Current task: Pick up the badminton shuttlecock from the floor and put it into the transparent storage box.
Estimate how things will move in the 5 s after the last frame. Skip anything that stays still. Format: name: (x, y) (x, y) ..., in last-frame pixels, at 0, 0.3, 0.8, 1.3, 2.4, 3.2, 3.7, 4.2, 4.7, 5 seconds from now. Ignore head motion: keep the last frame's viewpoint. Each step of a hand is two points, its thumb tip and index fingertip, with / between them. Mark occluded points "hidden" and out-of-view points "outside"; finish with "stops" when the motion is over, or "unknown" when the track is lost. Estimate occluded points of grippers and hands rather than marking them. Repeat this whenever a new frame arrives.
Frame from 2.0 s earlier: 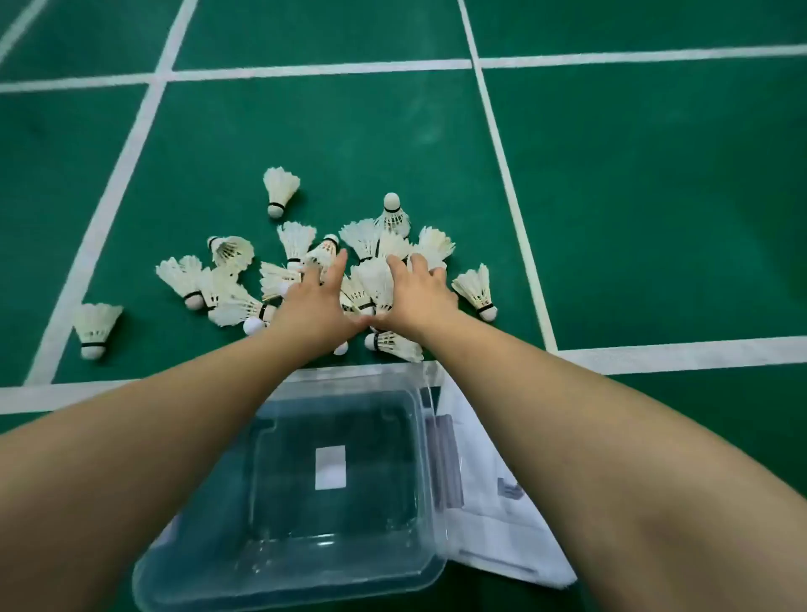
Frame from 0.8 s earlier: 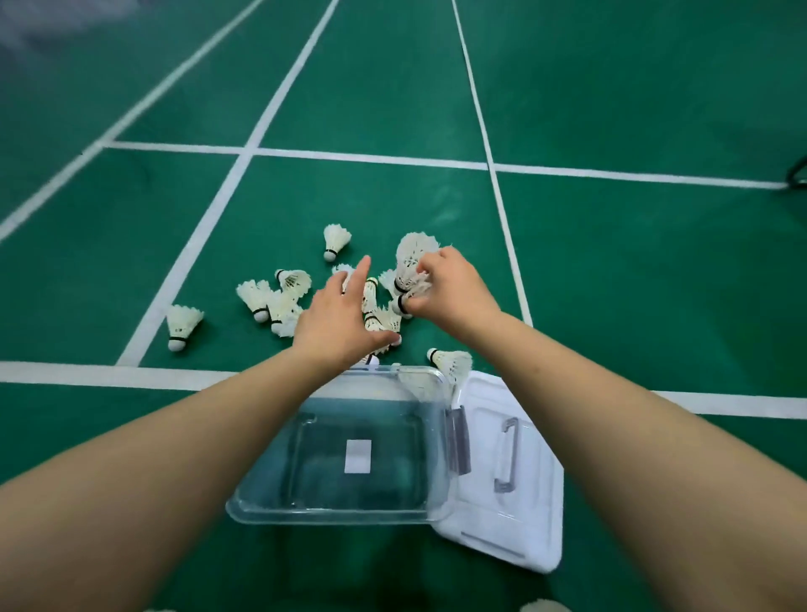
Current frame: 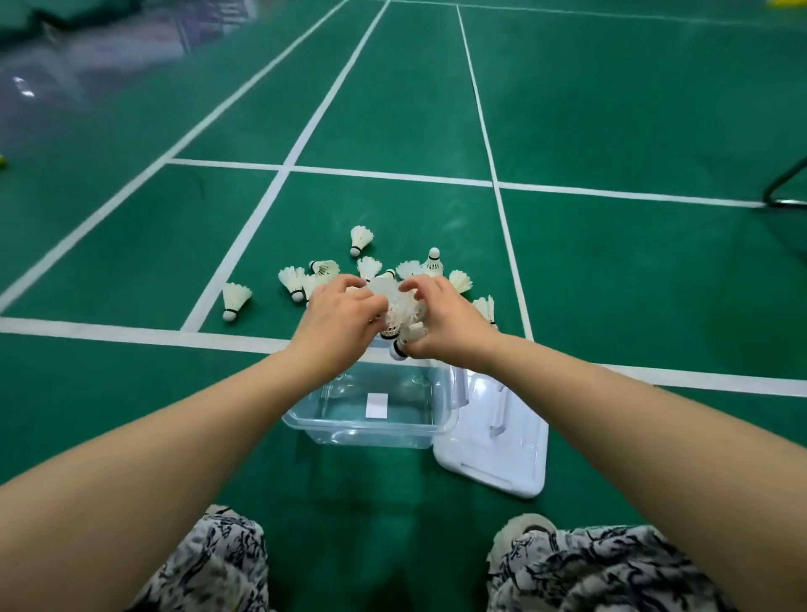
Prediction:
white feather shuttlecock: (390, 305) (371, 348) (405, 379) (402, 388) hidden (413, 383) stops
white feather shuttlecock: (409, 315) (420, 313) (400, 322) (402, 338) (395, 358) (380, 376) (396, 380) stops
white feather shuttlecock: (409, 338) (420, 333) (408, 334) (409, 353) (417, 359) (434, 358) (436, 353) (421, 332) (373, 332) (371, 338)
left hand: (382, 325)/(370, 328) (370, 341)/(362, 351) (396, 371)/(395, 374) (407, 374)/(398, 379) (387, 363)/(379, 361) (374, 370)/(371, 370) (393, 370)/(378, 355) (429, 345)/(418, 311) (399, 330)/(390, 303) (373, 329)/(365, 334)
right hand: (402, 344)/(398, 286) (413, 338)/(419, 278) (405, 335)/(398, 285) (406, 356)/(399, 306) (410, 370)/(403, 309) (425, 362)/(436, 319) (428, 359)/(442, 314) (400, 350)/(416, 298) (376, 340)/(393, 290) (401, 329)/(414, 309)

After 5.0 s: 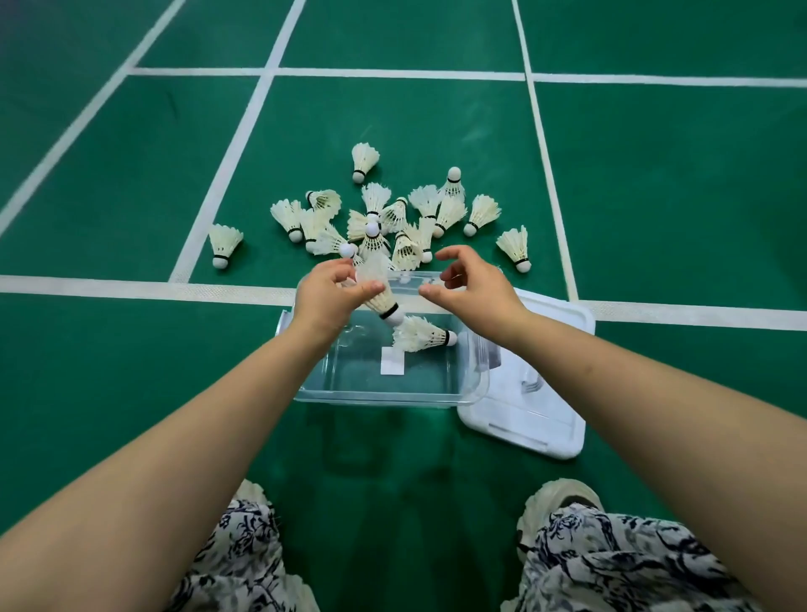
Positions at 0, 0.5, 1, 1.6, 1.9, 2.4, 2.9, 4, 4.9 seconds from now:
white feather shuttlecock: (378, 293) (365, 331) (396, 330) stops
white feather shuttlecock: (405, 251) (405, 251) (405, 251) (405, 251) (405, 251) (401, 244) (398, 238) (444, 171) (387, 246)
white feather shuttlecock: (385, 267) (385, 267) (385, 267) (385, 267) (385, 267) (385, 267) (381, 263) (421, 198) (341, 263)
white feather shuttlecock: (421, 238) (421, 238) (421, 238) (421, 238) (421, 238) (421, 238) (419, 233) (462, 169) (419, 252)
left hand: (381, 283)/(371, 289) (363, 327)/(358, 332) (391, 330)/(395, 329) (359, 257)/(355, 248) (368, 239)/(339, 198) (363, 233)/(336, 192) (358, 239)/(336, 203) (428, 244)/(385, 187) (387, 277)/(369, 246)
right hand: (415, 283)/(432, 254) (428, 294)/(446, 267) (420, 283)/(434, 259) (410, 246)/(430, 205) (401, 245)/(423, 191) (381, 278)/(393, 224) (377, 273)/(387, 259) (408, 211)/(426, 196) (379, 271)/(399, 219)

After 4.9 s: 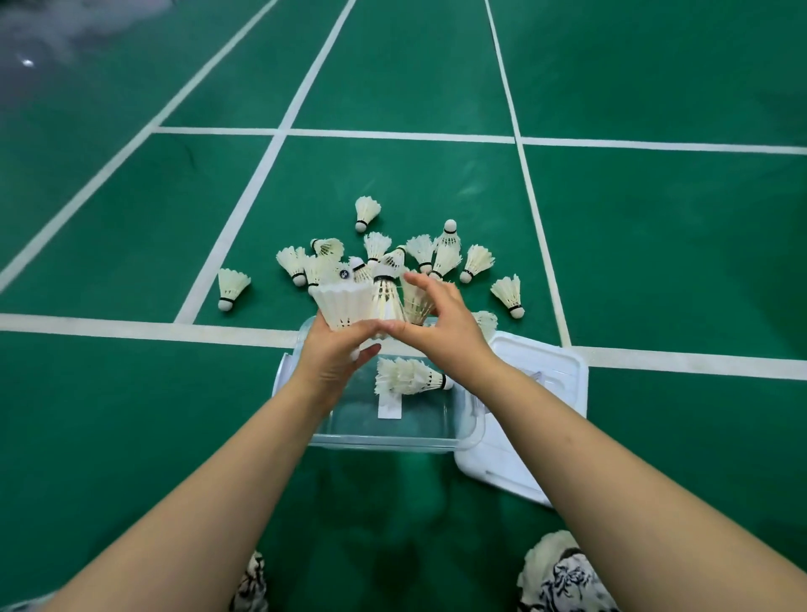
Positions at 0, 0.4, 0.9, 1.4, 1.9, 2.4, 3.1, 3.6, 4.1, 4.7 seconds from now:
white feather shuttlecock: (387, 295) (374, 317) (348, 388) (368, 381) (363, 385) (361, 385) (384, 378) (369, 379) stops
white feather shuttlecock: (344, 310) (333, 321) (347, 375) (364, 365) (363, 362) (353, 366) (373, 361) (338, 347) (325, 345) (326, 348)
white feather shuttlecock: (417, 300) (423, 303) (427, 307) (428, 303) (431, 316) (427, 324) (430, 328) (430, 334) (415, 344) (401, 350)
left hand: (387, 324)/(370, 294) (365, 347)/(360, 316) (339, 405)/(340, 376) (350, 383)/(365, 361) (354, 381)/(358, 359) (358, 385)/(342, 362) (396, 385)/(378, 364) (366, 364)/(354, 350) (345, 343)/(315, 331) (333, 351)/(325, 360)
right hand: (379, 319)/(399, 270) (388, 320)/(407, 281) (409, 324)/(419, 285) (410, 319)/(421, 281) (415, 333)/(423, 294) (412, 341)/(419, 303) (414, 345)/(423, 308) (414, 352)/(421, 313) (402, 367)/(402, 332) (398, 360)/(392, 336)

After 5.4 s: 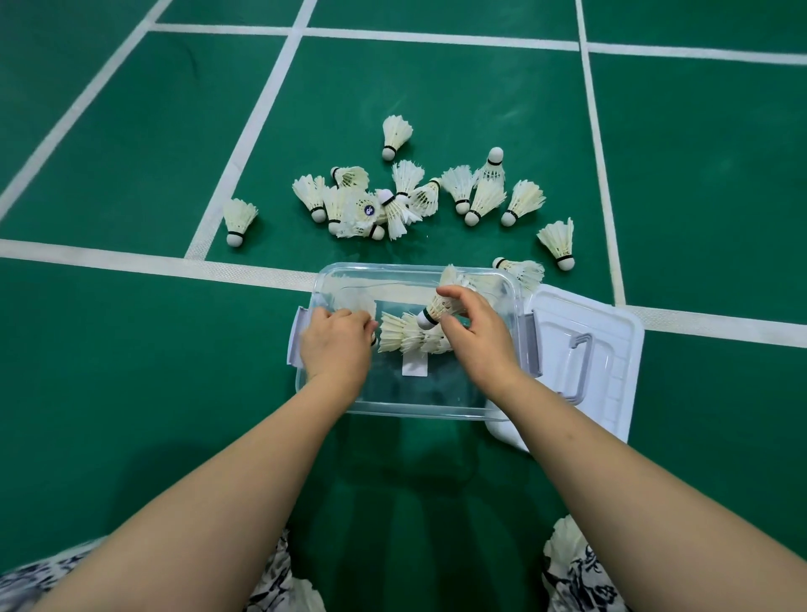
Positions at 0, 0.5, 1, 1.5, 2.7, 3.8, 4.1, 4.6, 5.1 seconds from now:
white feather shuttlecock: (363, 318) (370, 324) (375, 328) stops
white feather shuttlecock: (441, 300) (441, 301) (451, 306) (457, 304) (461, 381) (449, 389) stops
left hand: (370, 312)/(361, 323) (356, 314)/(357, 316) (360, 332)/(368, 328) (404, 326)/(379, 277) (440, 382)/(441, 381) (457, 345)/(461, 345) (422, 270)/(427, 278) (379, 227)/(364, 211) (347, 217)/(334, 189)
right hand: (441, 313)/(434, 287) (434, 313)/(433, 291) (442, 319)/(441, 294) (452, 321)/(448, 297) (510, 277)/(499, 236) (522, 293)/(511, 261) (556, 250)/(561, 207) (445, 231)/(461, 183) (353, 205)/(395, 179)

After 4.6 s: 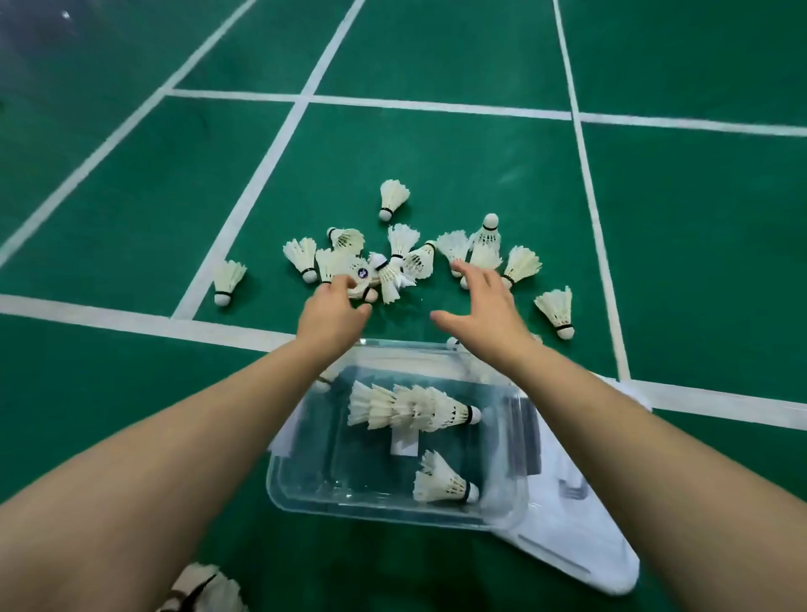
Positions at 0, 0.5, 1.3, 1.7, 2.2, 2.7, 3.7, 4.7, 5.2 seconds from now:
white feather shuttlecock: hidden (366, 286) (366, 276) (371, 256) (388, 239) (348, 392) (401, 459) (415, 473) (415, 473)
white feather shuttlecock: hidden hidden hidden (391, 256) (417, 228) (400, 407) (451, 378) (393, 421) (357, 439)
white feather shuttlecock: (391, 276) (391, 276) (394, 280) (404, 267) (434, 274) (428, 439) (467, 418) (440, 460) (469, 432)
left hand: (367, 301)/(353, 283) (338, 284)/(327, 254) (318, 297)/(318, 268) (361, 276)/(345, 250) (415, 231)/(377, 192) (322, 362)/(367, 361) (388, 464)/(393, 452) (406, 425)/(411, 395) (347, 434)/(341, 433)
right hand: (434, 310)/(451, 260) (345, 272)/(389, 244) (378, 271)/(377, 257) (386, 252)/(391, 239) (403, 239)/(428, 223) (368, 448)/(411, 372) (449, 395)/(465, 367) (399, 436)/(419, 400) (450, 411)/(461, 353)

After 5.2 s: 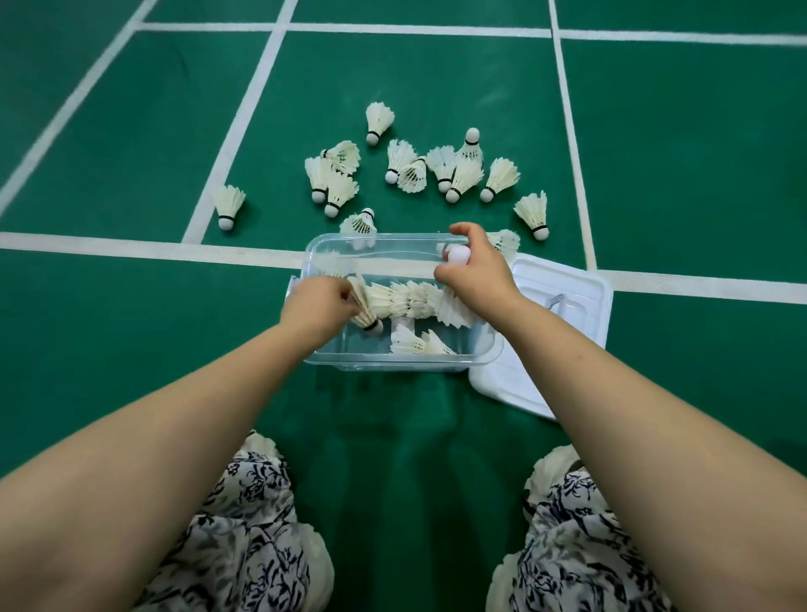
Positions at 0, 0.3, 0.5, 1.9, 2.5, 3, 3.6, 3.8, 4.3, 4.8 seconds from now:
white feather shuttlecock: (363, 307) (374, 332) (378, 338) (393, 343) stops
white feather shuttlecock: (455, 288) (459, 289) (460, 299) (368, 269) (359, 333) (373, 342) stops
left hand: (354, 305)/(349, 307) (370, 330)/(364, 329) (374, 338)/(367, 335) (358, 265)/(352, 250) (338, 304)/(352, 286) (361, 335)/(365, 322) (383, 326)/(375, 309) (407, 288)/(414, 287) (443, 232)/(447, 220) (431, 226)/(431, 206)
right hand: (439, 270)/(446, 226) (442, 271)/(449, 234) (446, 277)/(452, 245) (365, 252)/(385, 232) (405, 257)/(415, 243) (414, 257)/(419, 247) (447, 244)/(450, 237) (461, 239)/(462, 230) (543, 221)/(550, 213) (483, 263)/(485, 225)

